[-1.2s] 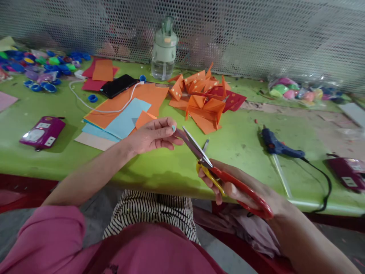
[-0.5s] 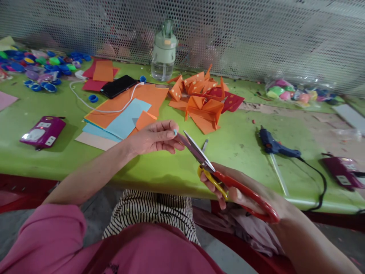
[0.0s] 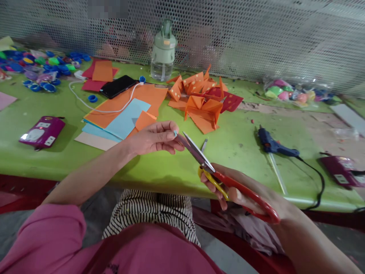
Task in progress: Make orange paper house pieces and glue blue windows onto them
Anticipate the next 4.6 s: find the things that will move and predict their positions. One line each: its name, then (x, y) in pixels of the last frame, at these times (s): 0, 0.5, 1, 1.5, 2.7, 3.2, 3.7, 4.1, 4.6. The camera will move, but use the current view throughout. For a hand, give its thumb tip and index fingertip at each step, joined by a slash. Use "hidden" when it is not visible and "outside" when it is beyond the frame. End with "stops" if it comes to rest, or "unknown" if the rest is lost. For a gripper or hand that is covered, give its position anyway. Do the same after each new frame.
red and yellow scissors: (214, 172) (216, 172) (217, 174) (218, 173) (213, 176) (210, 130) (187, 126) (195, 126) (195, 126)
tiny blue paper window: (176, 133) (178, 134) (179, 134) (179, 135) (179, 145) (183, 142) (179, 138) (182, 137) (181, 133)
left hand: (176, 135)/(174, 135) (180, 136)/(173, 135) (181, 135)/(174, 135) (180, 136)/(175, 136) (180, 148)/(176, 146) (187, 142)/(177, 140) (177, 140)/(175, 138) (179, 141)/(178, 138) (182, 134)/(177, 134)
right hand: (233, 197)/(206, 186) (234, 195)/(210, 189) (233, 192)/(215, 191) (237, 194)/(216, 191) (224, 192)/(217, 190) (190, 146)/(199, 140) (175, 143)/(186, 133) (178, 139)/(190, 131) (179, 139)/(191, 131)

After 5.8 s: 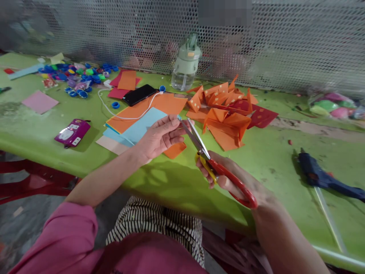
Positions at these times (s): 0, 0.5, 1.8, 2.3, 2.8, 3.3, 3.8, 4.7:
right hand: (225, 183)/(202, 171) (230, 184)/(202, 171) (210, 178)/(203, 167) (213, 182)/(202, 169) (211, 181)/(205, 170) (213, 181)/(205, 170) (215, 183)/(205, 171) (225, 185)/(206, 171)

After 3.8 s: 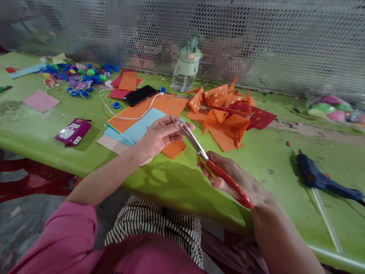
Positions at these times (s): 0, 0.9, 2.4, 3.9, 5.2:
red and yellow scissors: (208, 161) (211, 161) (209, 158) (229, 164) (233, 175)
tiny blue paper window: (182, 123) (180, 117) (198, 160) (196, 150) (197, 154)
left hand: (185, 121)/(178, 123) (182, 119)/(174, 122) (191, 160)/(193, 159) (196, 153)/(194, 152) (195, 157)/(194, 158)
right hand: (214, 182)/(205, 172) (224, 184)/(205, 171) (198, 163)/(209, 155) (216, 180)/(230, 159) (227, 186)/(236, 174)

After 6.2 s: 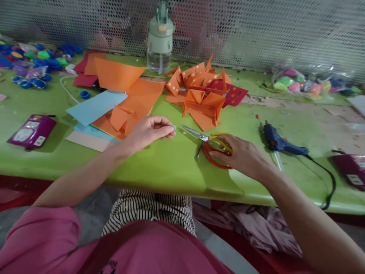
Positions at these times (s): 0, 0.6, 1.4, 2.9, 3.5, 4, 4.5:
tiny blue paper window: (175, 128) (175, 132) (184, 127) (203, 109) (205, 110) hidden hidden
folded orange paper house piece: (121, 119) (121, 119) (121, 119) (176, 145) (179, 143) stops
left hand: (175, 128)/(172, 130) (176, 135)/(174, 136) (140, 87)/(138, 84) (169, 139)/(169, 138) stops
right hand: (211, 150)/(213, 140) (174, 131)/(174, 133) (186, 123)/(187, 128) (202, 109)/(200, 110) (209, 111)/(204, 112) (217, 108)/(213, 109) (210, 113)/(207, 112)

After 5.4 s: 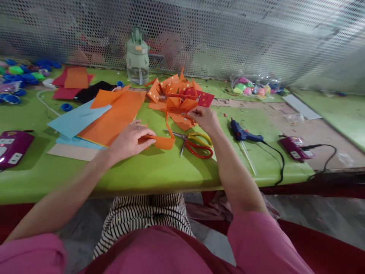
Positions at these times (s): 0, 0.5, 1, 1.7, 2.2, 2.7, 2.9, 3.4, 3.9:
folded orange paper house piece: (162, 141) (158, 140) (157, 137) (141, 138) (149, 132) (151, 131) stops
blue hot glue gun: (241, 132) (241, 132) (239, 129) (155, 133) (154, 137) (152, 139) (152, 139) (148, 140) (146, 140)
left hand: (154, 139)/(153, 138) (153, 139)/(152, 139) (152, 133)/(152, 135) (129, 133)/(133, 129) (132, 135)/(134, 132) (134, 134)/(136, 127) stops
right hand: (188, 115)/(187, 116) (219, 136)/(214, 133) (235, 134)/(238, 131) (152, 139)/(155, 148) unknown

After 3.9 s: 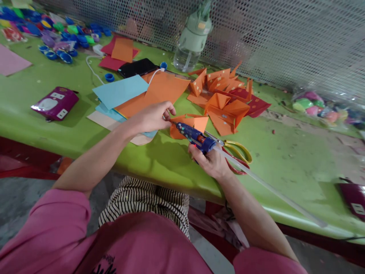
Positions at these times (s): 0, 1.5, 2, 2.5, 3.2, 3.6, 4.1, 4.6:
tiny blue paper window: hidden hidden hidden hidden (199, 125) (180, 120) hidden hidden
folded orange paper house piece: (189, 125) (187, 128) (185, 129) (186, 129) (185, 129) (181, 128) stops
blue hot glue gun: (197, 137) (255, 141) (277, 161) (266, 154) stops
left hand: (169, 125)/(173, 116) (169, 127)/(172, 120) (171, 131)/(173, 118) (173, 131)/(174, 118) (173, 131)/(177, 120) (176, 126)/(178, 116) stops
right hand: (189, 144)/(192, 153) (237, 148)/(248, 146) (259, 141)/(257, 141) (226, 125)/(224, 124) (197, 125)/(202, 123) (180, 121)/(186, 119) (182, 121)/(180, 122) (184, 119)/(178, 120)

